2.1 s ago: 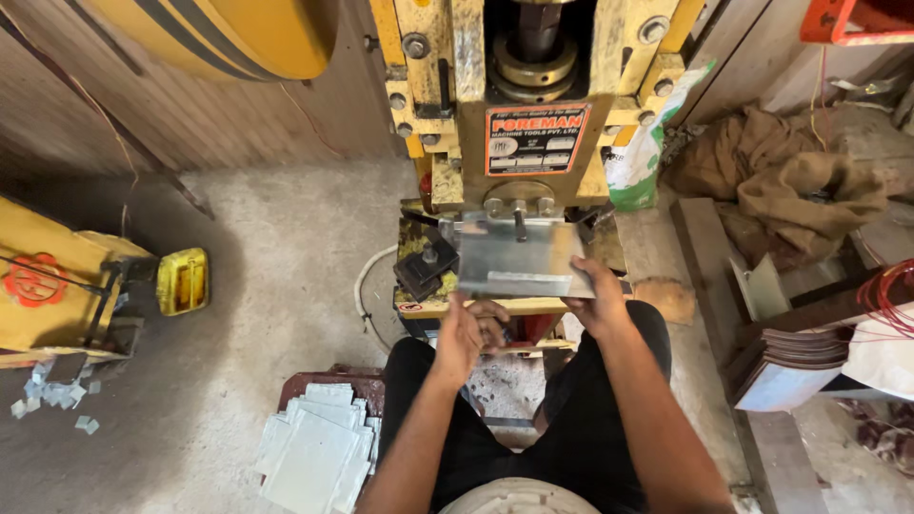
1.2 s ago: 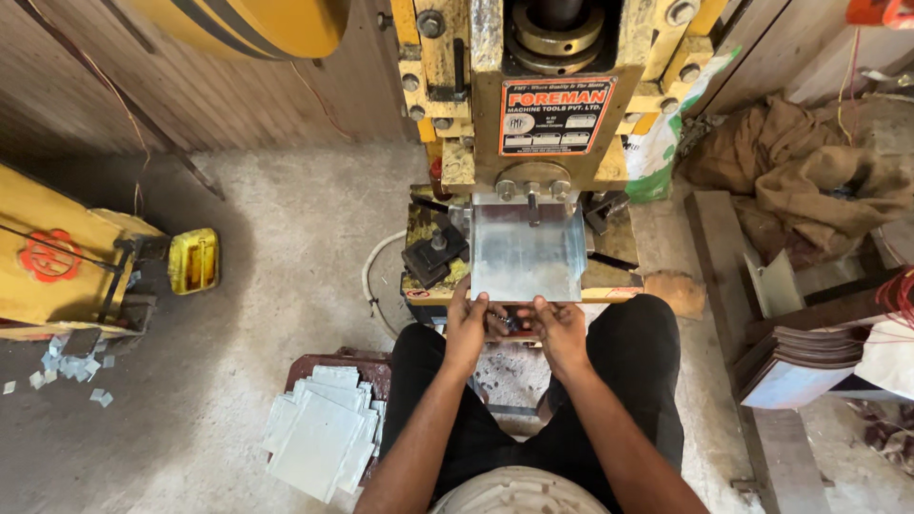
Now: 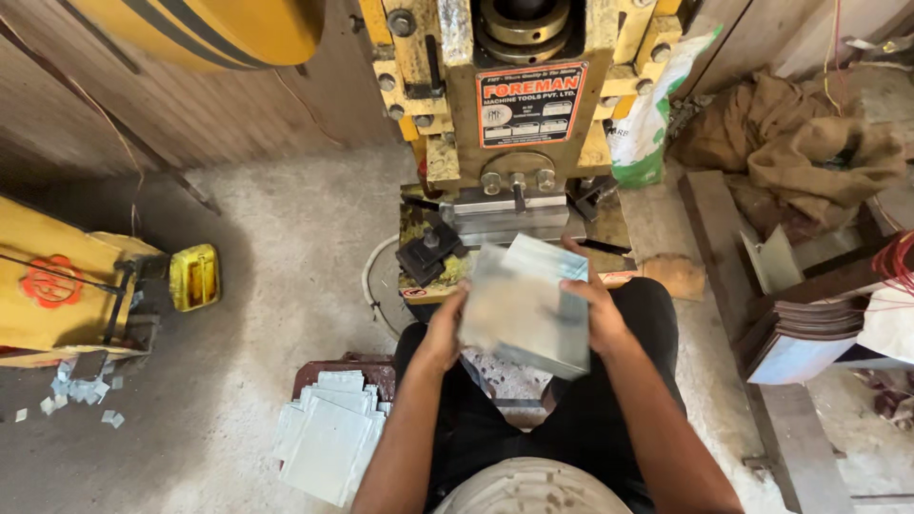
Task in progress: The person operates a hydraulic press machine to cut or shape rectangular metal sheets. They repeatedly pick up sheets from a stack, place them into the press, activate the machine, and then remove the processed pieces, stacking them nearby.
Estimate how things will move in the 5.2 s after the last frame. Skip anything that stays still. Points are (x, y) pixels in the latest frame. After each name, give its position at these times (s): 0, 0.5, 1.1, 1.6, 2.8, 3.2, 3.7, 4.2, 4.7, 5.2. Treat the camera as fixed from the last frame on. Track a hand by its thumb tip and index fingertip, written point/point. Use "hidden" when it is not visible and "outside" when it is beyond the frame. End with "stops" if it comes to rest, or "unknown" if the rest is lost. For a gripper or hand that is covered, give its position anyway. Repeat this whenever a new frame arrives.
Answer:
galvanized metal sheet: (526, 307) (513, 239) (513, 231) (518, 233) outside outside outside hidden hidden hidden
galvanized metal sheet: (326, 447) (326, 447) (326, 447) (326, 447) (326, 447) (326, 447) (308, 404) (507, 302) (524, 268) (528, 258)
left hand: (460, 288)/(483, 290) (476, 278)/(461, 256) (475, 268)/(450, 248) (479, 261)/(458, 237) outside (330, 477)/(327, 492) (306, 419)/(302, 433) (454, 296)/(463, 298) (475, 299)/(477, 285) (470, 283)/(479, 271)
right hand: (581, 272)/(562, 241) (541, 274)/(568, 240) (549, 265)/(573, 233) (548, 262)/(577, 222) (434, 390)/(424, 369) (470, 373)/(462, 364) (532, 348)/(523, 341) (569, 337)/(566, 315) (586, 295)/(585, 277) (599, 275)/(592, 262)

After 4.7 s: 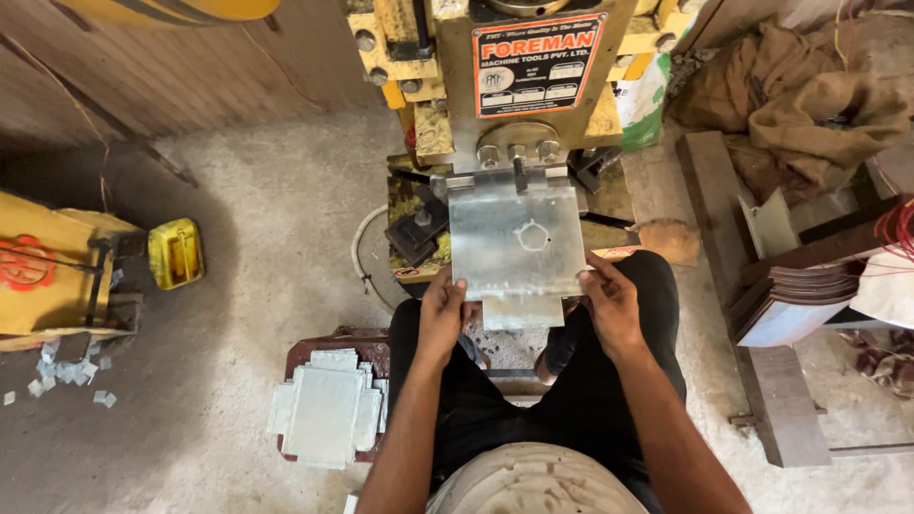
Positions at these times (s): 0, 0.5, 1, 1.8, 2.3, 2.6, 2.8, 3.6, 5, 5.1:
galvanized metal sheet: (517, 246) (522, 235) (529, 211) (559, 263) (526, 253) (514, 237) (514, 230) (523, 208) (507, 233) (510, 228)
left hand: (466, 280)/(468, 264) (461, 263)/(470, 250) (427, 254)/(472, 244) (506, 284)/(501, 263) (475, 291)/(474, 279) (460, 275)/(463, 261) (453, 263)/(460, 250) (417, 255)/(464, 248) (467, 283)/(459, 266) (468, 280)/(463, 262)
right hand: (582, 273)/(581, 254) (596, 253)/(588, 238) (629, 232)/(603, 232) (632, 283)/(632, 267) (584, 285)/(573, 278) (602, 256)/(575, 261) (603, 251)/(570, 254) (613, 229)/(571, 233) (531, 287)/(519, 292) (533, 280)/(523, 286)

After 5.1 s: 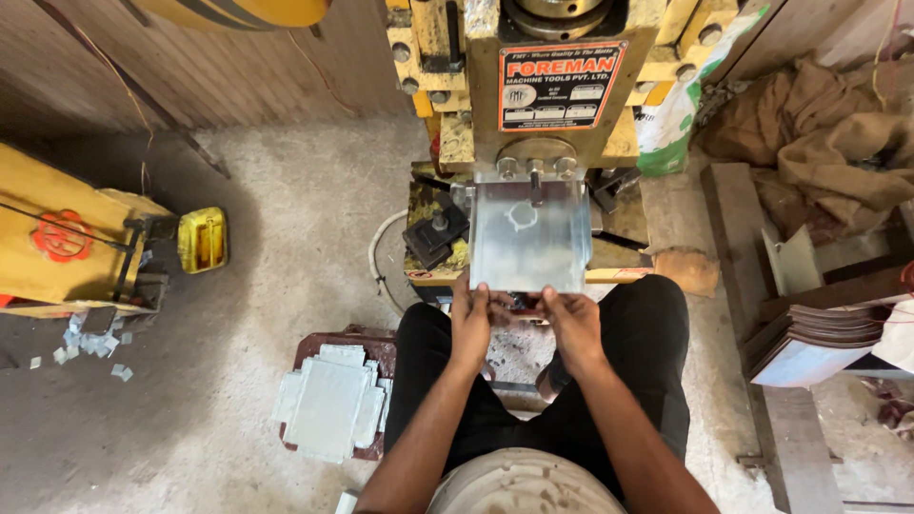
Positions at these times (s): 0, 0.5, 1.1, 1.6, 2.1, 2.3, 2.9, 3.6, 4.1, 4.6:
galvanized metal sheet: (528, 238) (528, 237) (531, 212) (549, 272) (535, 231) (533, 221) (533, 216) (529, 260) (443, 335) (321, 470)
left hand: (483, 285)/(480, 268) (508, 308)/(524, 311) (539, 282)/(534, 266) (526, 307)/(534, 320) (503, 281)/(473, 248) (496, 261)/(480, 233) (497, 259)/(470, 229) (492, 316)/(474, 268) (403, 360)/(421, 364) (319, 497)/(332, 509)
right hand: (548, 291)/(537, 297) (548, 283)/(539, 291) (555, 294)/(552, 293) (640, 270)/(586, 260) (559, 274)/(595, 232) (563, 260)/(591, 218) (565, 258)/(589, 227) (604, 269)/(606, 255) (528, 338)/(543, 308) (345, 468)/(336, 446)

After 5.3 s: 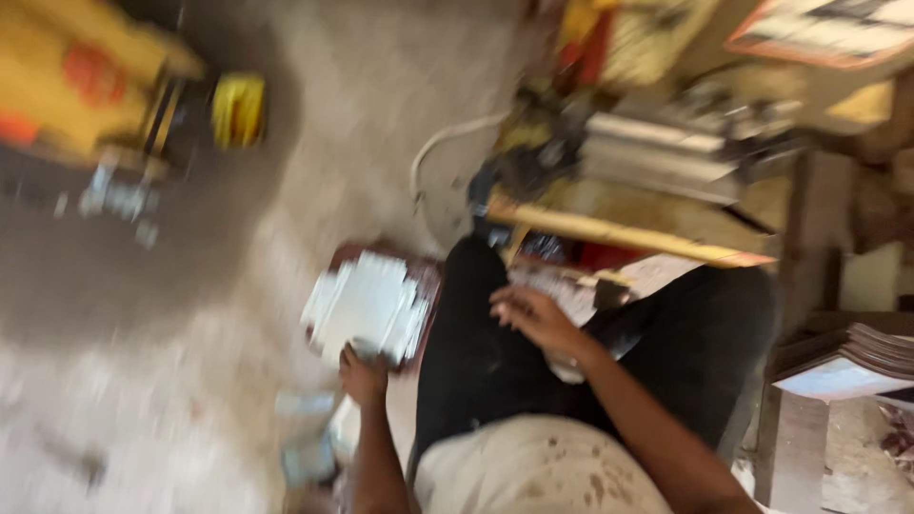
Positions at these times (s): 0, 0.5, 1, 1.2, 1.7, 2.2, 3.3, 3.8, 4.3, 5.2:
galvanized metal sheet: (361, 310) (361, 310) (361, 310) (361, 310) (361, 310) (361, 310) (379, 325) (386, 323) (374, 312) (641, 204)
left hand: (387, 343)/(352, 333) (425, 310)/(406, 282) (384, 299)/(368, 286) (383, 291)/(369, 281) (383, 267)/(379, 270) (370, 350)/(344, 360) (366, 351)/(345, 362) (355, 355)/(350, 362) (340, 322)/(344, 328) (605, 221)/(603, 222)
right hand: (504, 307)/(495, 300) (525, 308)/(517, 305) (536, 308)/(528, 305) (541, 304)/(533, 301) (538, 308)/(532, 304) (541, 312)/(531, 308) (397, 335)/(398, 295) (430, 332)/(409, 309) (405, 296)/(405, 268) (715, 246)/(696, 239)

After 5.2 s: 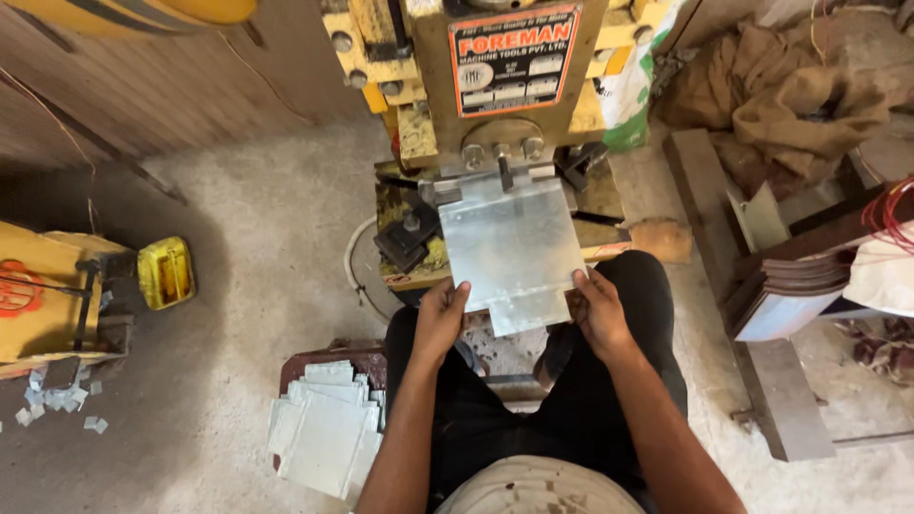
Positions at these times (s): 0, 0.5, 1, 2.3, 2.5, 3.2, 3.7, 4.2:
galvanized metal sheet: (513, 251) (510, 245) (509, 239) (531, 256) (526, 262) (507, 241) (512, 241) (525, 227)
left hand: (469, 283)/(474, 282) (456, 274)/(460, 262) (453, 269)/(459, 258) (510, 299)/(509, 270) (491, 290)/(488, 275) (452, 278)/(457, 261) (424, 271)/(458, 265) (454, 270)/(474, 250)
right hand: (578, 271)/(564, 269) (574, 270)/(577, 241) (580, 268)/(579, 239) (560, 428)/(534, 426) (614, 301)/(607, 293) (601, 265)/(577, 263) (615, 256)/(577, 259) (585, 232)/(572, 222)

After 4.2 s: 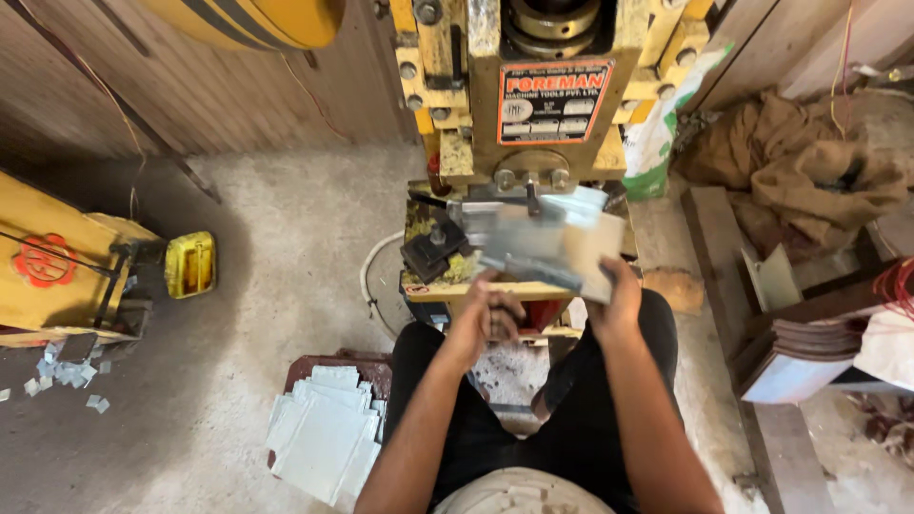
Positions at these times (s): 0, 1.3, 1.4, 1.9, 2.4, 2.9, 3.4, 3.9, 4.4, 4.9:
galvanized metal sheet: (551, 248) (531, 251) (530, 250) (533, 248) (540, 257) (532, 234) (529, 229) (538, 228) (534, 276) (467, 344)
left hand: (480, 280)/(499, 264) (527, 340)/(533, 343) (528, 321)/(529, 333) (544, 279)/(549, 306) (454, 273)/(485, 261) (496, 272)/(476, 237) (495, 267)/(465, 250) (488, 256)/(470, 249) (456, 313)/(471, 302) (436, 360)/(435, 362)
right hand: (608, 262)/(596, 251) (539, 292)/(527, 301) (538, 299)/(528, 304) (601, 288)/(564, 296) (621, 273)/(604, 244) (562, 272)/(587, 230) (561, 270)/(582, 243) (573, 268)/(604, 236) (593, 278)/(585, 274) (509, 355)/(516, 322)

